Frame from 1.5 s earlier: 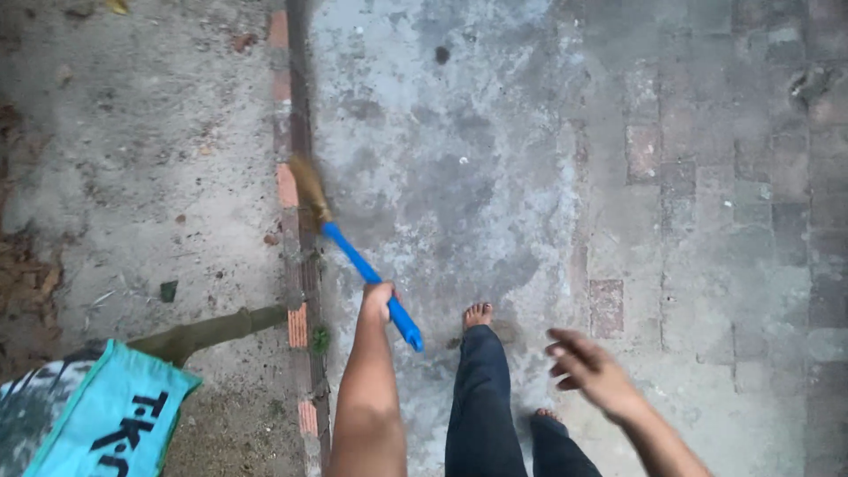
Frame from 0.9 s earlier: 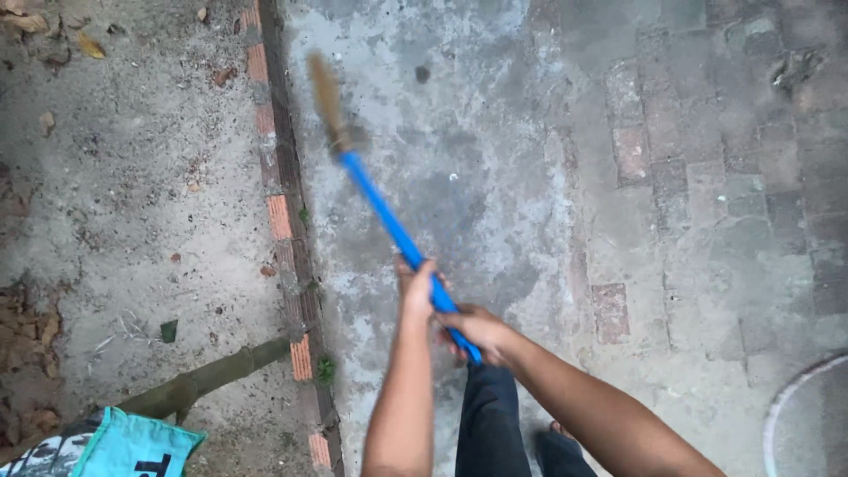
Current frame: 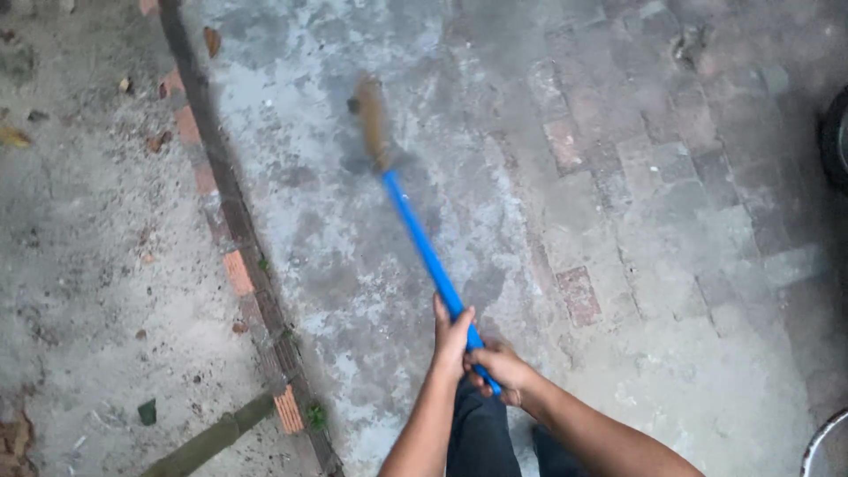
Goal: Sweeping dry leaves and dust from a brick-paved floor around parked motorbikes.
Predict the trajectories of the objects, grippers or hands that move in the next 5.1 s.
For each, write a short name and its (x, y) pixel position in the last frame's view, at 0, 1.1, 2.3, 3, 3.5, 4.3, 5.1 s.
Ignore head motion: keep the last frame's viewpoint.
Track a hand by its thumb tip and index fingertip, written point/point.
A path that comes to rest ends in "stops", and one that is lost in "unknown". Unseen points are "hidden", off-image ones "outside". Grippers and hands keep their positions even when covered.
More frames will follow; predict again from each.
straw broom with blue handle: (412, 225) (661, 281) (808, 376) outside outside outside outside
left hand: (473, 310)/(443, 288) (658, 364)/(644, 343) (787, 419)/(750, 391) (783, 430)/(759, 415) outside outside/(827, 266) outside/(835, 233)
right hand: (468, 356)/(468, 353) (658, 394)/(652, 402) (758, 434)/(752, 439) outside outside outside outside

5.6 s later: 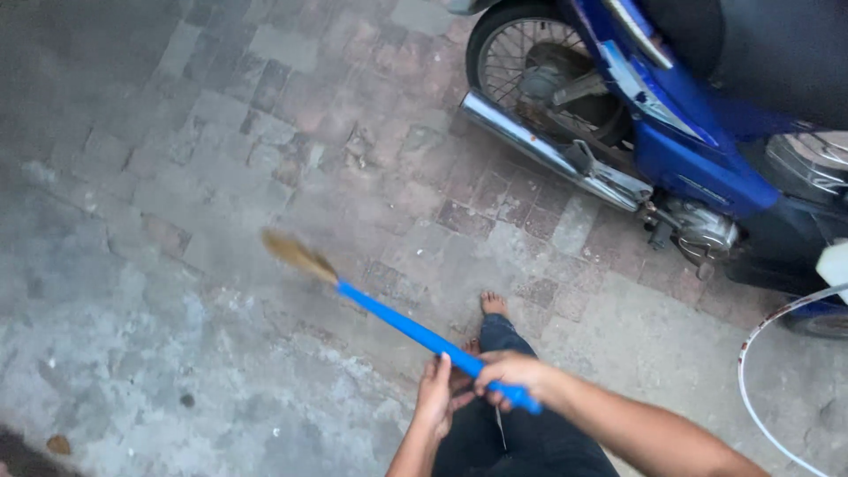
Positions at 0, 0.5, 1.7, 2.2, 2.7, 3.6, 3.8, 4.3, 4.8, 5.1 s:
straw broom with blue handle: (391, 318) (463, 145) (355, 168) (212, 337) (312, 136) (164, 343) (215, 241) (196, 152) (89, 341) (179, 217)
left hand: (444, 355)/(454, 356) (435, 310)/(437, 308) (397, 238)/(417, 239) (269, 309)/(269, 313) (339, 165)/(341, 170) (204, 296)/(203, 300) (287, 233)/(289, 237) (223, 220)/(224, 207) (155, 303)/(150, 311) (242, 229)/(242, 230)
right hand: (478, 378)/(467, 366) (496, 207)/(498, 202) (421, 260)/(416, 226) (356, 198)/(361, 197) (378, 145)/(379, 147) (352, 190)/(359, 192) (364, 195)/(371, 196) (345, 183)/(349, 184) (340, 184)/(347, 185) (320, 181)/(330, 184)

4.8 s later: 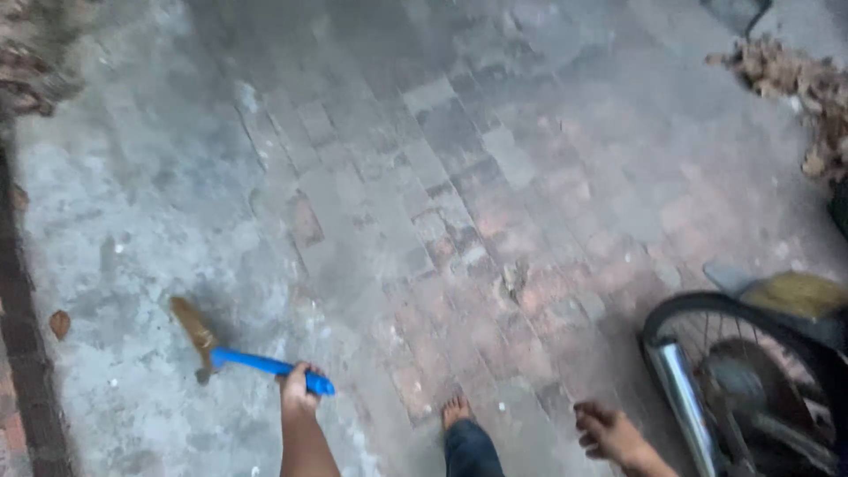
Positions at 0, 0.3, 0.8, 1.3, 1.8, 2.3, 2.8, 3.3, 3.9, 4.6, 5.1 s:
straw broom with blue handle: (241, 359) (390, 298) (509, 259) (581, 242) (718, 149) (644, 148) (620, 59) (442, 46) outside (691, 67) (744, 141)
left hand: (315, 359)/(303, 360) (441, 359)/(434, 351) (533, 345)/(516, 316) (525, 279)/(512, 274) (593, 237)/(588, 239) (581, 202)/(576, 213) (622, 103)/(617, 120) (469, 73)/(467, 76) (650, 24)/(648, 21) (670, 93)/(662, 96) (646, 177)/(645, 180)
right hand: (581, 419)/(575, 411) (577, 415)/(571, 410) (521, 377)/(515, 388) (653, 292)/(643, 297) (678, 238)/(680, 238) (676, 209)/(673, 211) (635, 120)/(627, 128) (671, 58)/(655, 75) (697, 82)/(680, 96) (702, 126)/(687, 135) (667, 163)/(658, 178)

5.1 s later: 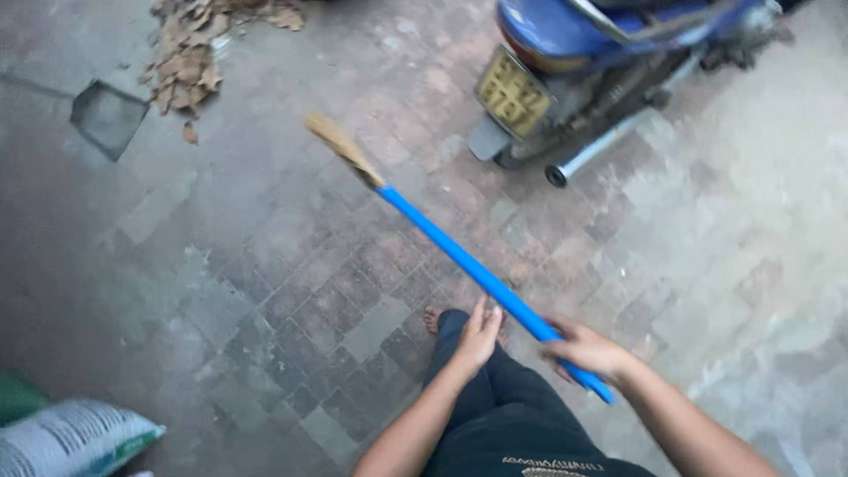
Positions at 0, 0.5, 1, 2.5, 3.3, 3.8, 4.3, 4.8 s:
straw broom with blue handle: (445, 242) (507, 284) (438, 225) (323, 85) outside outside outside outside
left hand: (491, 312)/(476, 296) (428, 338)/(426, 333) (487, 291)/(491, 292) (286, 151)/(292, 159) (298, 64)/(308, 80) (309, 39)/(317, 57) (279, 69)/(294, 82) outside/(232, 2)
right hand: (535, 354)/(528, 334) (495, 339)/(496, 344) (498, 328)/(495, 310) (319, 145)/(329, 143) (435, 31)/(440, 34) (331, 33)/(333, 39) (377, 15)/(384, 28) outside/(237, 6)

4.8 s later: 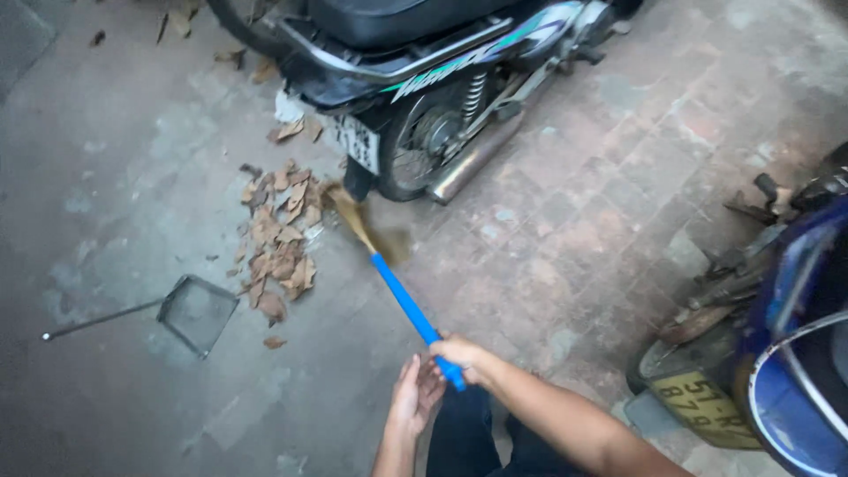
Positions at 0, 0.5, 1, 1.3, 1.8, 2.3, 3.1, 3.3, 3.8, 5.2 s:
straw broom with blue handle: (394, 282) (420, 293) (320, 345) (302, 453) (291, 332) (314, 401) (276, 275) (326, 329) (381, 316) (501, 419)
pile of dry brown leaves: (282, 236) (282, 236) (282, 236) (282, 236) (282, 236) (254, 195) (249, 179) (282, 180) stops
left hand: (416, 356)/(427, 355) (435, 331)/(444, 334) (370, 366)/(386, 359) (355, 430)/(362, 427) (315, 353)/(318, 355) (346, 425)/(350, 426) (308, 314)/(318, 318) (362, 357)/(367, 362) (338, 299)/(340, 304) (325, 416)/(329, 404)
right hand: (431, 353)/(431, 359) (442, 349)/(442, 350) (415, 416)/(408, 396) (345, 448)/(343, 433) (437, 339)/(436, 337) (458, 353)/(455, 351) (496, 360)/(493, 355) (514, 366)/(509, 363) (534, 404)/(530, 395) (449, 449)/(452, 448)

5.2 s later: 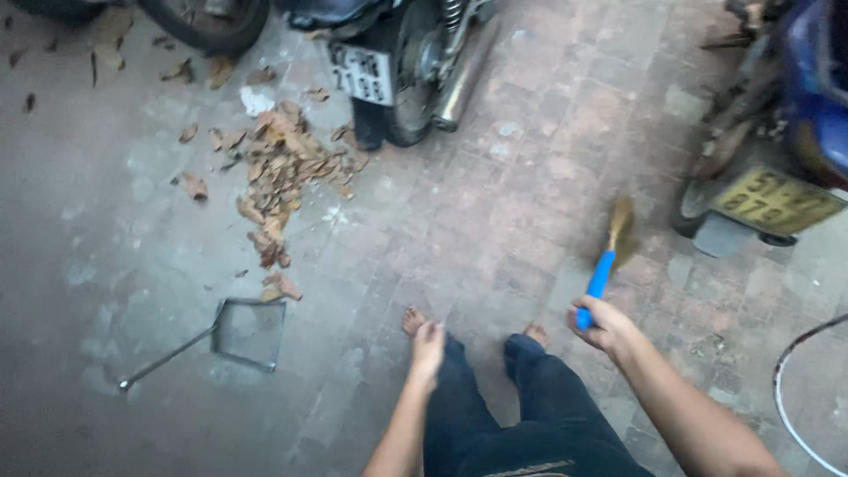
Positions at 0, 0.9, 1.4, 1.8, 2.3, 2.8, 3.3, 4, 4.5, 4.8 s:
straw broom with blue handle: (606, 262) (375, 226) (277, 190) (355, 236) (275, 235) (286, 255) (455, 277) (485, 349) (607, 418) (608, 439)
pile of dry brown leaves: (281, 172) (281, 172) (203, 152) (200, 143) (181, 147) (260, 165) stops
left hand: (441, 325)/(436, 320) (358, 309)/(365, 303) (317, 283)/(339, 280) (367, 277)/(379, 285) (346, 284)/(338, 276) (337, 292)/(340, 294) (414, 333)/(416, 329) (463, 394)/(464, 402) (522, 449)/(521, 446) (472, 411)/(468, 409)
right hand: (567, 309)/(568, 310) (390, 316)/(406, 287) (335, 264)/(339, 248) (349, 302)/(355, 296) (341, 308)/(337, 300) (327, 318)/(330, 317) (492, 388)/(501, 365) (466, 448)/(471, 439) outside outside

